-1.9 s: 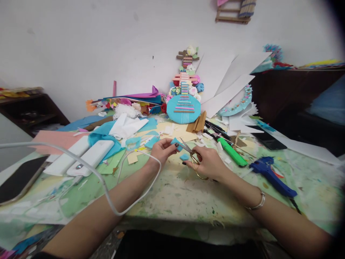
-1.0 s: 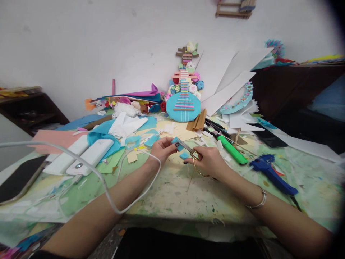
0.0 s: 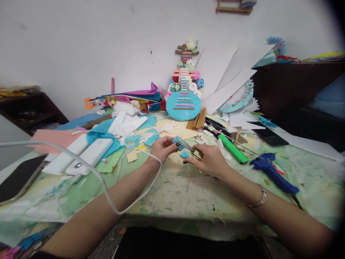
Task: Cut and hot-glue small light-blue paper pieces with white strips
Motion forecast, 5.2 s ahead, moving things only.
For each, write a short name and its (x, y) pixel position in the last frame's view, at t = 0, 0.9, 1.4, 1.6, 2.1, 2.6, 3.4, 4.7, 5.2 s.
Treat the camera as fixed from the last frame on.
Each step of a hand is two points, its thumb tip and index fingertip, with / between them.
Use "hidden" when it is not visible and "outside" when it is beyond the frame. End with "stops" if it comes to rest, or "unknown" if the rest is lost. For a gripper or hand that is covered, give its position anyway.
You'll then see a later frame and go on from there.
gold-handled scissors: (192, 151) (193, 151) (193, 150) (192, 150) (193, 151) (193, 151) (193, 152) (200, 145) (199, 145)
small light-blue paper piece: (177, 142) (179, 144) (179, 144) (180, 145) (180, 146) (181, 146) (181, 146) (186, 156) (187, 157)
left hand: (180, 143)/(177, 142) (182, 145)/(178, 144) (182, 145)/(178, 144) (182, 146)/(179, 144) (183, 147)/(179, 146) (184, 147)/(179, 146) (184, 146)/(180, 146) (188, 160)/(182, 151) (189, 162)/(187, 156)
right hand: (184, 161)/(192, 153) (184, 161)/(194, 155) (184, 161)/(193, 155) (184, 161)/(193, 155) (183, 161)/(193, 157) (183, 162)/(196, 158) (183, 160)/(195, 159) (205, 150)/(199, 149) (202, 151)/(199, 149)

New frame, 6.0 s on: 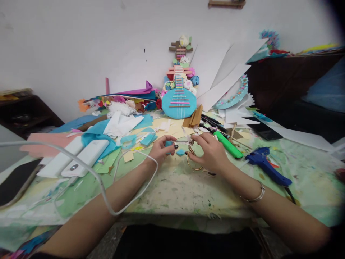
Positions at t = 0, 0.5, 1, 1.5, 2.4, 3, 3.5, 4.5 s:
gold-handled scissors: (191, 143) (187, 148) (187, 147) (189, 146) (188, 148) (219, 128) (194, 146) (192, 150)
small light-blue paper piece: (170, 146) (167, 147) (162, 146) (158, 143) (159, 145) (159, 147) (170, 143) (175, 144)
left hand: (178, 146)/(176, 140) (179, 147)/(176, 148) (175, 144)/(173, 148) (172, 139)/(170, 144) (168, 141)/(167, 144) (166, 138)/(168, 141) (173, 147)/(172, 132) (178, 144)/(180, 147)
right hand: (190, 150)/(191, 140) (188, 153)/(188, 143) (189, 151)/(189, 142) (191, 151)/(190, 140) (188, 158)/(187, 145) (208, 131)/(213, 126) (189, 151)/(194, 151) (186, 159)/(190, 154)

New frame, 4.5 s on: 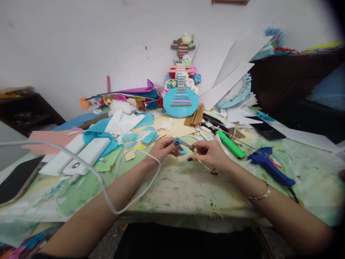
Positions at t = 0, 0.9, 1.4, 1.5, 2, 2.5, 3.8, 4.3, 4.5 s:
gold-handled scissors: (194, 149) (194, 150) (193, 150) (193, 150) (193, 150) (193, 150) (192, 150) (191, 149) (201, 141)
left hand: (180, 143)/(182, 146) (181, 143)/(182, 147) (181, 144)/(182, 149) (182, 145)/(183, 149) (183, 146)/(185, 150) (184, 146)/(185, 150) (178, 143)/(174, 143) (179, 145)/(177, 142) (180, 145)/(178, 142)
right hand: (188, 158)/(192, 154) (188, 159)/(197, 158) (188, 158)/(193, 157) (188, 159)/(192, 156) (187, 159)/(193, 158) (187, 159)/(190, 157) (186, 153)/(195, 161) (188, 153)/(189, 158) (199, 146)/(201, 143)

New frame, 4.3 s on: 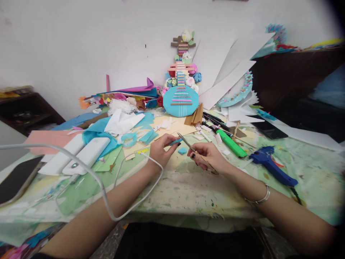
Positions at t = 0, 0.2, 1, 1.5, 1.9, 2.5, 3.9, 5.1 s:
gold-handled scissors: (192, 149) (201, 140) (205, 144) stops
small light-blue paper piece: (176, 142) (179, 143) (191, 160) (190, 164) (190, 164) (190, 164) (189, 167) (189, 170)
left hand: (179, 144)/(177, 142) (181, 144)/(179, 142) (191, 164)/(190, 161) (189, 166)/(186, 165) (189, 167)/(186, 165) (189, 167)/(187, 165) (190, 168)/(189, 165) (192, 173)/(188, 166)
right hand: (189, 152)/(190, 158) (200, 145)/(201, 142) (193, 165)/(196, 160) (194, 166)/(195, 164) (194, 167)/(195, 164) (194, 168)/(196, 164) (192, 166)/(190, 165) (188, 171)/(191, 165)

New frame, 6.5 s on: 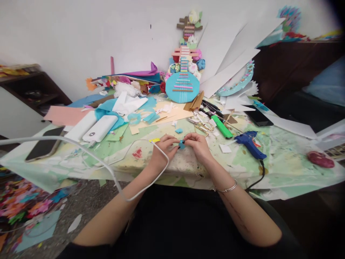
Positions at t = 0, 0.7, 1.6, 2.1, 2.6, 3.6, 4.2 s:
blue hot glue gun: (249, 141) (249, 141) (249, 141) (249, 141) (249, 141) (272, 133) (207, 143)
left hand: (178, 145)/(181, 143) (179, 146)/(183, 143) (179, 148)/(183, 145) (185, 157)/(184, 145) stops
right hand: (185, 142)/(184, 141) (185, 142)/(185, 138) (187, 142)/(181, 144) (188, 142)/(181, 144) (193, 142)/(185, 140) (270, 139)/(263, 140) (210, 145)/(205, 153)

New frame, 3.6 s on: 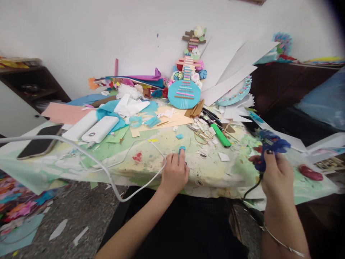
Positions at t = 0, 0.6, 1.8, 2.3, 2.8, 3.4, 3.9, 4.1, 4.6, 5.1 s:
blue hot glue gun: (270, 146) (208, 152) (210, 152) (207, 152) (207, 152) (210, 153) (209, 153) (208, 153) (231, 152) (249, 154)
right hand: (267, 151)/(260, 151) (212, 153)/(206, 161) (212, 153)/(208, 162) (208, 154)/(205, 162) (209, 154)/(205, 161) (211, 156)/(207, 163) (211, 156)/(207, 163) (210, 156)/(206, 163) (227, 158)/(223, 158) (250, 158)/(255, 153)

